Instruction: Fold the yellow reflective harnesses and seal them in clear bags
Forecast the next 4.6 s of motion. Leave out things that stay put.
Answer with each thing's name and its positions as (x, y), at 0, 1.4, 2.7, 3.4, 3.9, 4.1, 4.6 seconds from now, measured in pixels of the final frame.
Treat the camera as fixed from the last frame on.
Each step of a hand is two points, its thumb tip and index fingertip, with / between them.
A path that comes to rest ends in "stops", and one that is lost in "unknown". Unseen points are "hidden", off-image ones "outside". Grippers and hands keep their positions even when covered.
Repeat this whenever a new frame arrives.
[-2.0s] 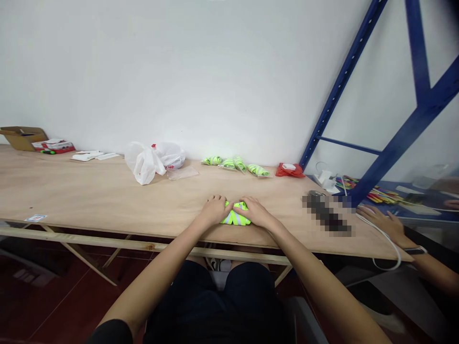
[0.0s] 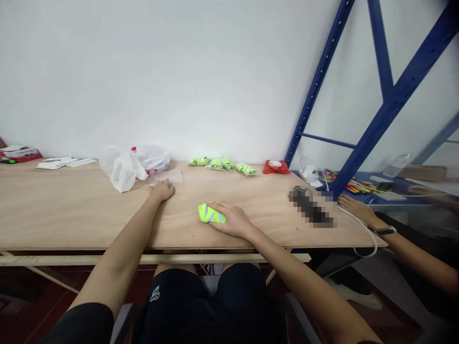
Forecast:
yellow reflective harness: (212, 214) (220, 196) (216, 209) (236, 196) (235, 198) (235, 198) (233, 201)
clear plastic bag: (168, 178) (198, 200) (195, 201) (200, 204) (200, 203) (201, 205) (204, 208)
left hand: (175, 188)/(172, 185) (179, 208)/(180, 212) (182, 189)/(180, 189) (186, 214)/(179, 212) (184, 214)/(183, 218) (186, 215)/(185, 219) (190, 217)/(188, 222)
right hand: (212, 224)/(206, 205) (218, 193)/(214, 183) (213, 215)/(208, 197) (235, 194)/(230, 183) (235, 194)/(229, 188) (235, 194)/(229, 190) (232, 199)/(228, 187)

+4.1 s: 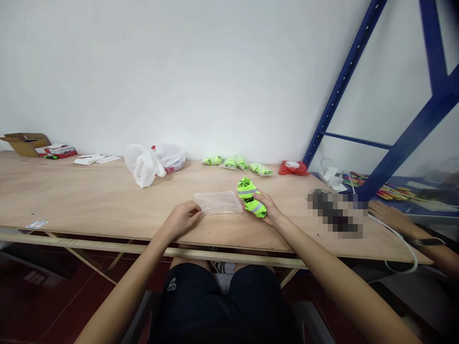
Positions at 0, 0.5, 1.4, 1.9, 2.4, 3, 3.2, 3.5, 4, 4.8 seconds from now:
yellow reflective harness: (251, 198) (249, 201) (254, 197) (258, 196) (256, 196) (249, 201) (247, 201) (243, 202) stops
clear plastic bag: (217, 203) (221, 205) (237, 201) (232, 201) (229, 201) (225, 198) (225, 199) stops
left hand: (202, 211)/(201, 215) (206, 214)/(204, 218) (240, 224)/(238, 195) (252, 217)/(259, 205) (242, 216)/(246, 191) (238, 213)/(241, 186) (242, 216)/(244, 191) (243, 218)/(246, 194) stops
right hand: (252, 194)/(245, 189) (248, 199)/(243, 187) (255, 196)/(249, 185) (261, 193)/(253, 188) (259, 194)/(249, 188) (248, 209)/(242, 192) (248, 210)/(244, 192) (242, 212)/(239, 196) (246, 202)/(246, 193) (244, 197)/(246, 194)

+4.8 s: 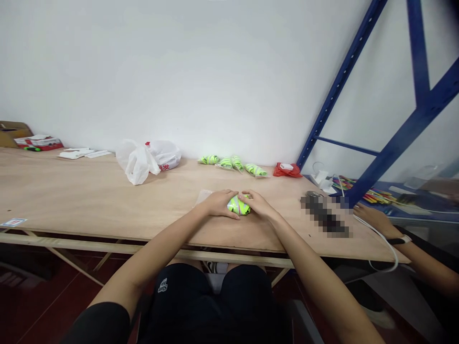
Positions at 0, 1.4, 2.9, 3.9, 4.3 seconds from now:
yellow reflective harness: (238, 204) (229, 200) (216, 198) (230, 198) (230, 199)
clear plastic bag: (219, 202) (219, 195) (218, 196) (230, 196) (230, 197)
left hand: (241, 220)/(242, 194) (233, 211)/(236, 190) (231, 191)/(231, 184) (231, 176)/(229, 180) (233, 176)/(229, 179)
right hand: (239, 197)/(241, 194) (235, 199)/(236, 196) (232, 194)/(228, 184) (237, 178)/(234, 180) (236, 180)/(236, 182)

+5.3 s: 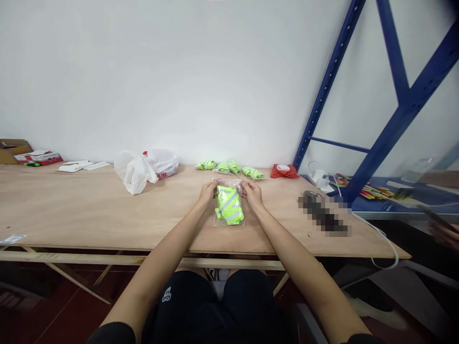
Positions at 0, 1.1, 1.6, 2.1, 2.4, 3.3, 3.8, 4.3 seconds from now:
yellow reflective harness: (229, 204) (229, 208) (230, 208) (230, 211) (231, 214) (232, 219) (231, 216) (231, 213)
clear plastic bag: (229, 204) (229, 207) (230, 207) (230, 210) (231, 213) (232, 219) (231, 216) (231, 213)
left hand: (221, 179)/(221, 185) (218, 186)/(215, 189) (220, 187)/(216, 191) (220, 187)/(218, 192) (223, 191)/(220, 195) (227, 198)/(224, 200) (227, 196)/(223, 199) (219, 191)/(219, 193)
right hand: (241, 181)/(241, 184) (239, 186)/(241, 188) (239, 187)/(239, 189) (237, 190)/(239, 192) (235, 193)/(237, 195) (230, 197)/(232, 200) (229, 197)/(231, 197) (231, 195)/(233, 196)

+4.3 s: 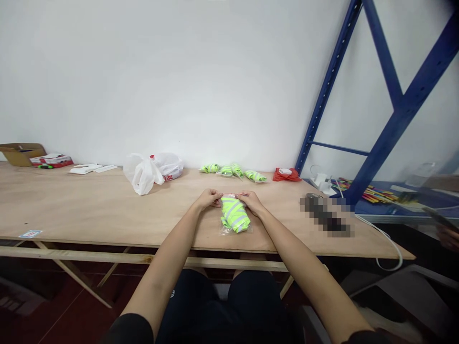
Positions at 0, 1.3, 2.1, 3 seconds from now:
yellow reflective harness: (235, 214) (215, 181) (215, 181) hidden
clear plastic bag: (235, 214) (215, 182) (215, 182) hidden
left hand: (223, 193)/(223, 194) (211, 195)/(207, 192) (213, 198)/(209, 184) unknown

